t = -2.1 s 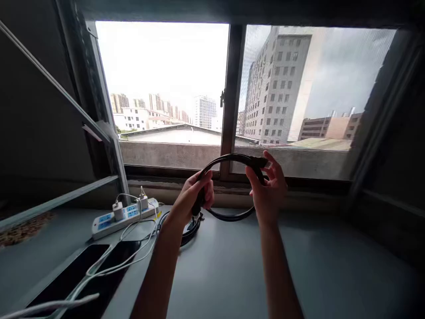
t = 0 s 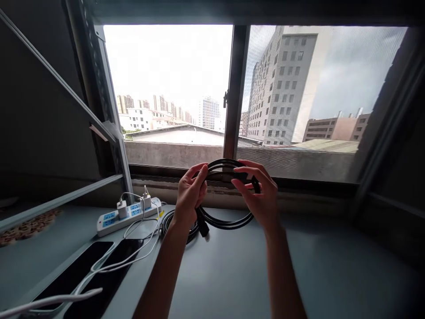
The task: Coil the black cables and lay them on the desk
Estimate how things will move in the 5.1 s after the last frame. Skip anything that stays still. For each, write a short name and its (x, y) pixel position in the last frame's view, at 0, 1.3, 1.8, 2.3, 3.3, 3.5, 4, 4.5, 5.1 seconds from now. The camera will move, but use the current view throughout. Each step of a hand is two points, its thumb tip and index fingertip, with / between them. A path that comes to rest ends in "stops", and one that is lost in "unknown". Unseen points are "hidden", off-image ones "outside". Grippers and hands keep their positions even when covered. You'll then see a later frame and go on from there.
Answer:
black cable: (227, 194) (233, 227) stops
black cable: (178, 228) (178, 228) (178, 228) (178, 228) (178, 228) (181, 231) (175, 230) (177, 212) outside
left hand: (210, 167)/(210, 166) (222, 223)/(219, 224) (226, 240)/(221, 228) outside (214, 230)/(213, 227) (204, 230)/(199, 226) (191, 215)/(191, 216) (167, 200)/(171, 203) (114, 270)/(129, 282)
right hand: (236, 181)/(236, 173) (240, 217)/(240, 213) (237, 243)/(236, 219) outside (238, 260)/(233, 260) (239, 261)/(234, 261) (238, 263)/(234, 263) (229, 264)/(225, 256) (321, 302)/outside

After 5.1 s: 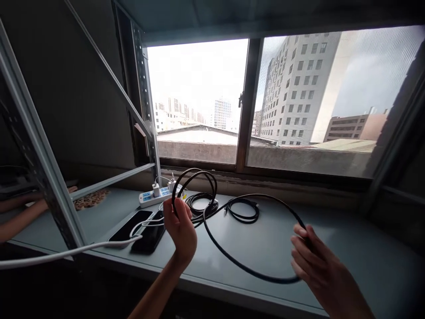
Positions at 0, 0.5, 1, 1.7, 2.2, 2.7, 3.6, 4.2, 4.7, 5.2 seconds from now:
black cable: (226, 222) (249, 213) (345, 278) (332, 249) (281, 225) (318, 273) (309, 260) (246, 232) (233, 198) (266, 164)
left hand: (179, 198)/(183, 210) (187, 169)/(189, 182) (236, 171)/(219, 191) (226, 169)/(225, 177) (206, 181)/(212, 173) (218, 210)/(226, 211) (297, 313)/(284, 260) (231, 205)/(233, 201) (222, 168)/(216, 190) (249, 170)/(250, 182)

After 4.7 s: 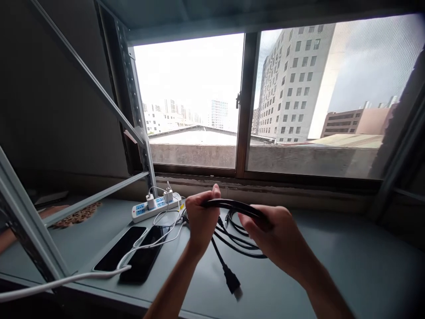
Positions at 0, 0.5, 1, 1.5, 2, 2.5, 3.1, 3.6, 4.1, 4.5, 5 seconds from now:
black cable: (238, 229) (275, 182) (269, 164) (252, 168) (260, 176) (252, 184) (244, 184) (237, 178) (242, 185) (243, 184) (250, 198)
left hand: (223, 186)/(216, 214) (252, 180)/(254, 195) (245, 163)/(252, 176) (232, 157)/(236, 160) (242, 165)/(241, 167) (245, 169)/(239, 173) (237, 170)/(236, 169) (227, 163)/(226, 166) (224, 159)/(220, 178) (230, 160)/(220, 177) (238, 191)/(236, 186)
right hand: (241, 220)/(257, 238) (285, 168)/(286, 187) (291, 158)/(291, 174) (262, 170)/(285, 142) (273, 165)/(277, 151) (265, 167)/(263, 160) (254, 166)/(255, 162) (244, 174)/(249, 179) (259, 168)/(253, 179) (253, 173)/(250, 165) (258, 185)/(257, 181)

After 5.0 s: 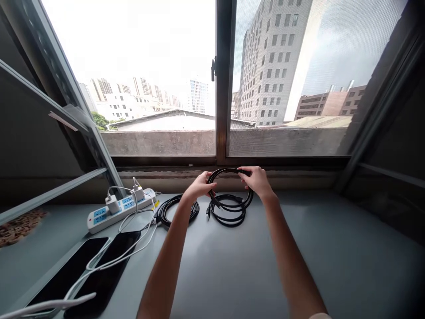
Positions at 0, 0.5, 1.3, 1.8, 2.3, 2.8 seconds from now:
black cable: (230, 189) (230, 206) (221, 208) stops
left hand: (217, 183)/(215, 177) (221, 199)/(216, 195) (232, 226)/(227, 220) (203, 217)/(207, 218) (210, 221)/(211, 230) (193, 213)/(191, 212)
right hand: (239, 174)/(237, 169) (236, 196)/(238, 194) (232, 201)/(234, 201) (227, 197)/(228, 195) (237, 226)/(244, 236) (238, 229)/(247, 238)

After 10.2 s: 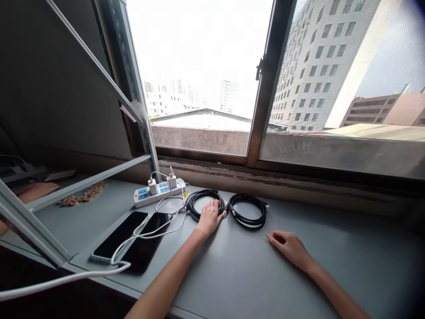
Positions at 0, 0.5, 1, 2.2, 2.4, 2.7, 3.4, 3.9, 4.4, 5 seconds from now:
black cable: (205, 205) (204, 201) (201, 166) (196, 163) (194, 165) (180, 162) (244, 195) (287, 203) (286, 232) (345, 206)
black cable: hidden hidden (209, 208) (207, 208) (207, 208) (210, 211) (210, 211) (210, 211) (214, 221) (206, 205)
left hand: (222, 214)/(220, 207) (216, 198)/(213, 199) (203, 146)/(205, 155) (195, 149)/(197, 158) (185, 149)/(188, 157) (176, 139)/(177, 147) (251, 194)/(257, 198) (217, 226)/(220, 222) (231, 194)/(232, 206) (207, 187)/(204, 186)
right hand: (267, 235)/(278, 248) (266, 233)/(277, 246) (247, 189)/(246, 198) (213, 194)/(212, 195) (215, 198)/(216, 199) (224, 183)/(222, 179) (240, 165)/(223, 163) (297, 171)/(279, 166) (323, 235)/(291, 248) (317, 176)/(290, 171)

